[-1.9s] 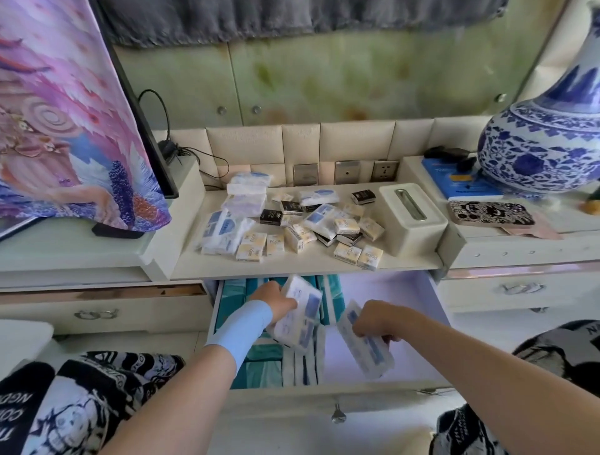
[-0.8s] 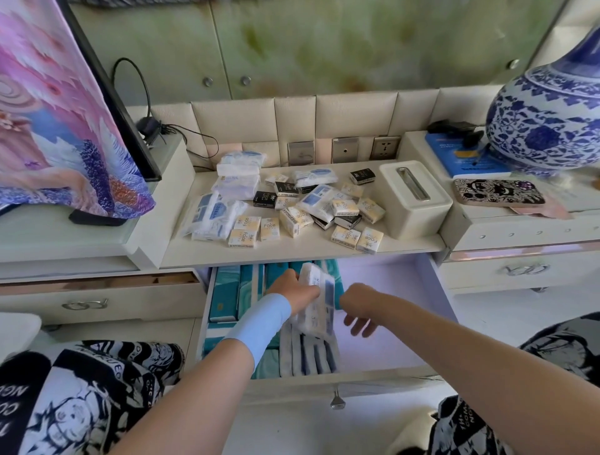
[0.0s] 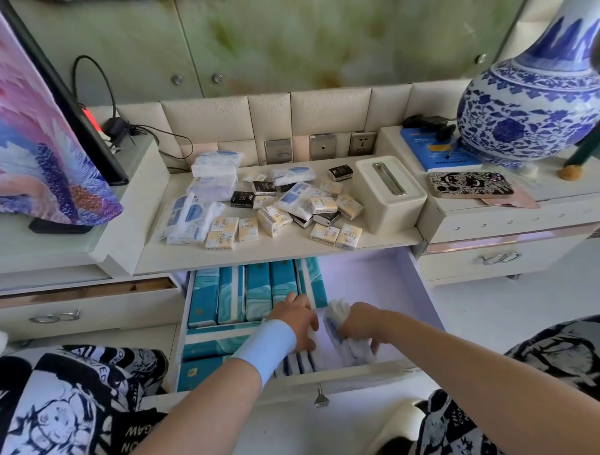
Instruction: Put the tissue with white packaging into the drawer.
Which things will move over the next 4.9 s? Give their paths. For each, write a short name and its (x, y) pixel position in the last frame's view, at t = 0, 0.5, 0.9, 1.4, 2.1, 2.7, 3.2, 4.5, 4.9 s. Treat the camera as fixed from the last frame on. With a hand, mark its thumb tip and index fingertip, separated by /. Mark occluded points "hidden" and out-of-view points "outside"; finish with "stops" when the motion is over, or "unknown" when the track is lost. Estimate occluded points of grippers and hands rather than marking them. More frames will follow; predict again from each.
white wipes pack with blue label: (347, 336) (321, 343) stops
thick white tissue pack: (212, 188) (212, 188) (212, 188) (212, 188) (212, 188) (205, 175) (175, 167) (276, 223) (250, 244)
thick white tissue pack: (214, 170) (214, 170) (214, 170) (214, 170) (214, 170) (214, 170) (207, 172) (283, 279) (267, 285)
white wipes pack with blue oval: (221, 159) (221, 159) (221, 159) (221, 159) (221, 159) (221, 159) hidden (273, 286) (256, 292)
left hand: (313, 342)/(316, 328) (309, 337)/(312, 307) (308, 350)/(305, 301) (298, 333)/(300, 301) (196, 220)/(196, 206) (199, 190)/(195, 167) (164, 181)/(157, 172) (256, 232)/(259, 211) (233, 254)/(229, 237)
right hand: (340, 340)/(347, 331) (323, 335)/(317, 339) (318, 338)/(317, 337) (324, 329)/(328, 328) (235, 205)/(228, 204) (221, 181)/(218, 171) (212, 179)/(204, 150) (292, 298)/(290, 257) (263, 305)/(273, 260)

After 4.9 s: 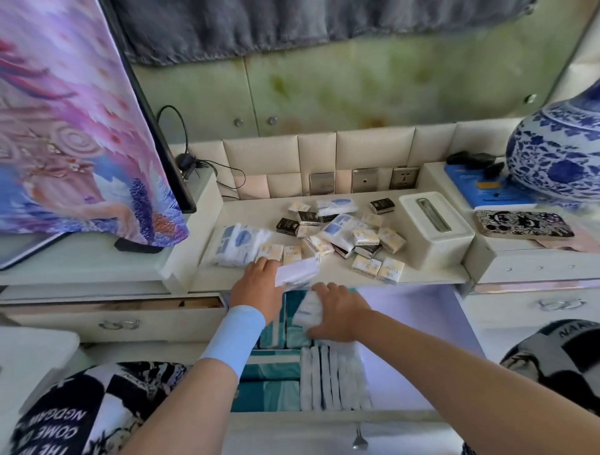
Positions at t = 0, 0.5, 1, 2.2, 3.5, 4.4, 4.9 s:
thick white tissue pack: (296, 272) (311, 267) (349, 330) (374, 317) (374, 363) (400, 379) (423, 377)
thick white tissue pack: (311, 313) (332, 331) (400, 322) (385, 384) hidden hidden hidden
white wipes pack with blue oval: (303, 319) (295, 360) stops
left hand: (281, 281)/(278, 264) (310, 281)/(300, 267) (337, 347)/(347, 308) (392, 319)/(355, 277) (366, 382)/(361, 365) (364, 381)/(357, 367) (313, 338)/(326, 323)
right hand: (306, 333)/(316, 289) (309, 264)/(303, 279) (408, 324)/(405, 317) (374, 300)/(368, 300) (359, 374)/(369, 343) (379, 374)/(393, 347) (343, 336)/(339, 327)

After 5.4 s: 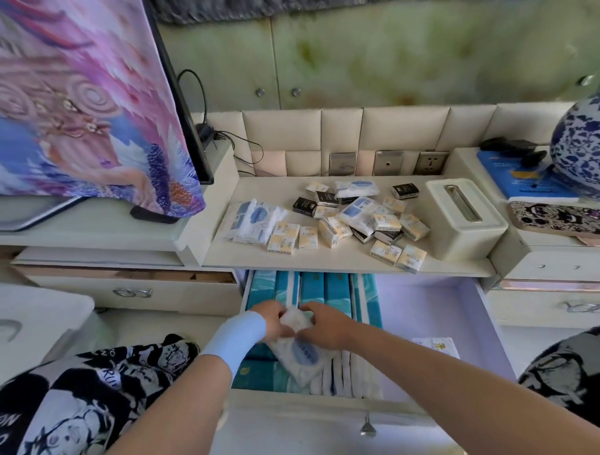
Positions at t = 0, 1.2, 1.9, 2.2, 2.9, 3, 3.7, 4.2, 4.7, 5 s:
white wipes pack with blue oval: (302, 351) (298, 215) (426, 353) (398, 364) (388, 367) (388, 367) hidden hidden hidden hidden
white wipes pack with blue label: (238, 219) (295, 218) (410, 340) (387, 364) hidden hidden hidden hidden hidden hidden
white wipes pack with blue oval: (258, 222) (258, 222) (258, 222) (258, 222) (258, 222) (258, 222) (267, 214) (285, 194) (359, 258) (396, 305)
white wipes pack with blue label: (361, 214) (361, 214) (361, 214) (361, 214) (361, 214) (361, 214) (357, 207) (337, 180) (380, 263) (414, 302)
left hand: (295, 331)/(286, 324) (278, 231)/(290, 228) (371, 357)/(380, 350) (366, 359)/(375, 353) (384, 325)/(388, 316) (378, 297)/(383, 291) (277, 229)/(257, 211) (293, 208)/(266, 180) (381, 256)/(356, 231) (420, 266)/(376, 254)
right hand: (296, 333)/(299, 312) (314, 214)/(311, 219) (418, 325)/(427, 315) (400, 349)/(412, 326) (401, 325)/(397, 328) (397, 289)/(388, 293) (354, 221)/(351, 210) (349, 180)/(343, 168) (377, 235)/(381, 241) (395, 267)/(388, 280)

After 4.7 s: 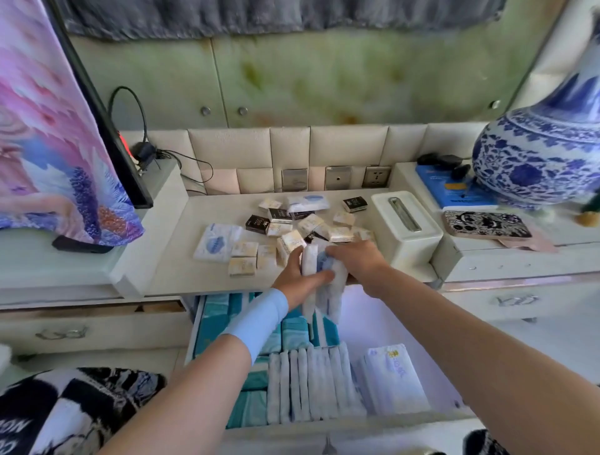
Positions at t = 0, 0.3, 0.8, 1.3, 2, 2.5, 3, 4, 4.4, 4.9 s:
white wipes pack with blue oval: (310, 277) (348, 321) (364, 358) (360, 388) (361, 393) (361, 393) (362, 386) hidden hidden hidden
white wipes pack with blue label: (332, 280) (366, 317) (376, 359) (373, 393) (374, 396) (372, 388) (376, 382) hidden hidden hidden
white wipes pack with blue oval: (217, 242) (217, 242) (217, 242) (217, 242) (217, 242) (217, 242) (217, 242) (227, 238) (233, 201) (266, 227)
white wipes pack with blue label: (307, 203) (307, 203) (307, 203) (307, 203) (307, 203) (307, 203) (307, 203) (293, 202) (289, 177) (271, 219)
left hand: (332, 273)/(308, 249) (368, 281)/(329, 271) (345, 344)/(347, 326) (340, 347)/(352, 327) (368, 363)/(364, 344) (364, 369)/(362, 341) (338, 305)/(341, 292) (236, 236)/(218, 234) (225, 194)/(215, 190) (250, 199)/(264, 212)
right hand: (327, 252)/(332, 258) (346, 284)/(341, 296) (357, 355)/(368, 345) (358, 358)/(364, 359) (374, 373)/(371, 360) (374, 380)/(370, 384) (353, 303)/(351, 306) (308, 216)/(298, 201) (305, 182)/(296, 171) (284, 202)/(278, 199)

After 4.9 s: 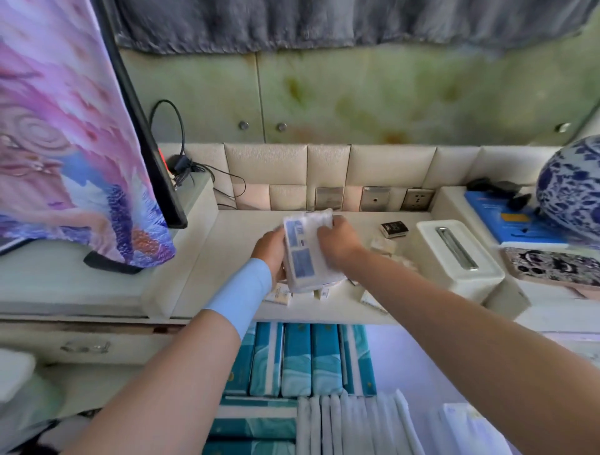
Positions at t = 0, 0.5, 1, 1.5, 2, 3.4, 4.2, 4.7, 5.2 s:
white wipes pack with blue oval: (306, 258) (378, 358) (452, 429) outside (437, 426) hidden hidden hidden hidden
white wipes pack with blue label: (311, 250) (382, 353) (459, 424) outside (457, 430) hidden hidden hidden hidden
teal tissue pack with white stripe: (357, 358) (357, 358) (357, 358) (357, 358) (357, 358) (377, 359) (368, 347) (342, 370) (282, 409)
teal tissue pack: (326, 359) (326, 359) (326, 359) (326, 359) (326, 359) (326, 359) (327, 343) stops
left hand: (289, 225)/(302, 239) (377, 311)/(355, 308) (413, 441)/(423, 404) (403, 434)/(412, 417) (307, 423)/(302, 426) (364, 425)/(343, 422) (319, 382)/(345, 368) (333, 332)/(323, 339) (285, 394)/(254, 354)
right hand: (324, 229)/(317, 224) (374, 328)/(365, 318) (448, 390)/(446, 359) (432, 417)/(428, 420) (349, 431)/(322, 403) (393, 398)/(405, 391) (396, 364)/(394, 337) (344, 382)/(357, 362) (339, 433)/(309, 437)

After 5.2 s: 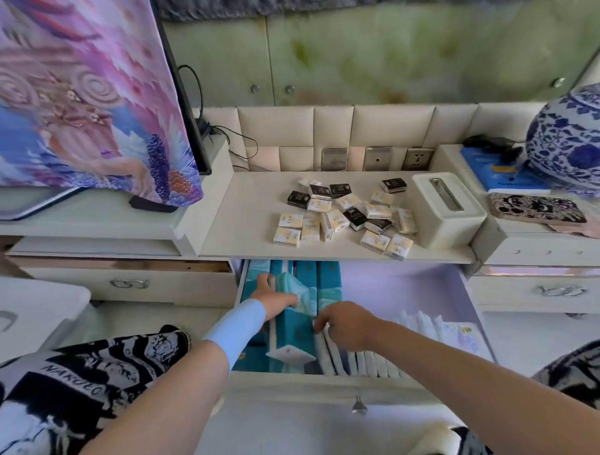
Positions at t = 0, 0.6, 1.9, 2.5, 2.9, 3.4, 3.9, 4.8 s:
teal tissue pack with white stripe: (292, 317) (299, 309) (367, 289) (378, 285) (396, 288) (398, 282) (363, 284) (354, 277)
left hand: (295, 303)/(270, 278) (300, 291)/(281, 276) (339, 303)/(341, 294) (364, 277)/(359, 281) (358, 299)/(358, 292) (342, 309)/(358, 316) (340, 297)/(348, 293) (378, 339)/(382, 312)
right hand: (337, 328)/(314, 332) (334, 340)/(326, 344) (358, 288)/(360, 294) (374, 275)/(370, 288) (388, 287)/(400, 291) (390, 289)/(408, 287) (356, 295)/(375, 293) (420, 321)/(437, 334)

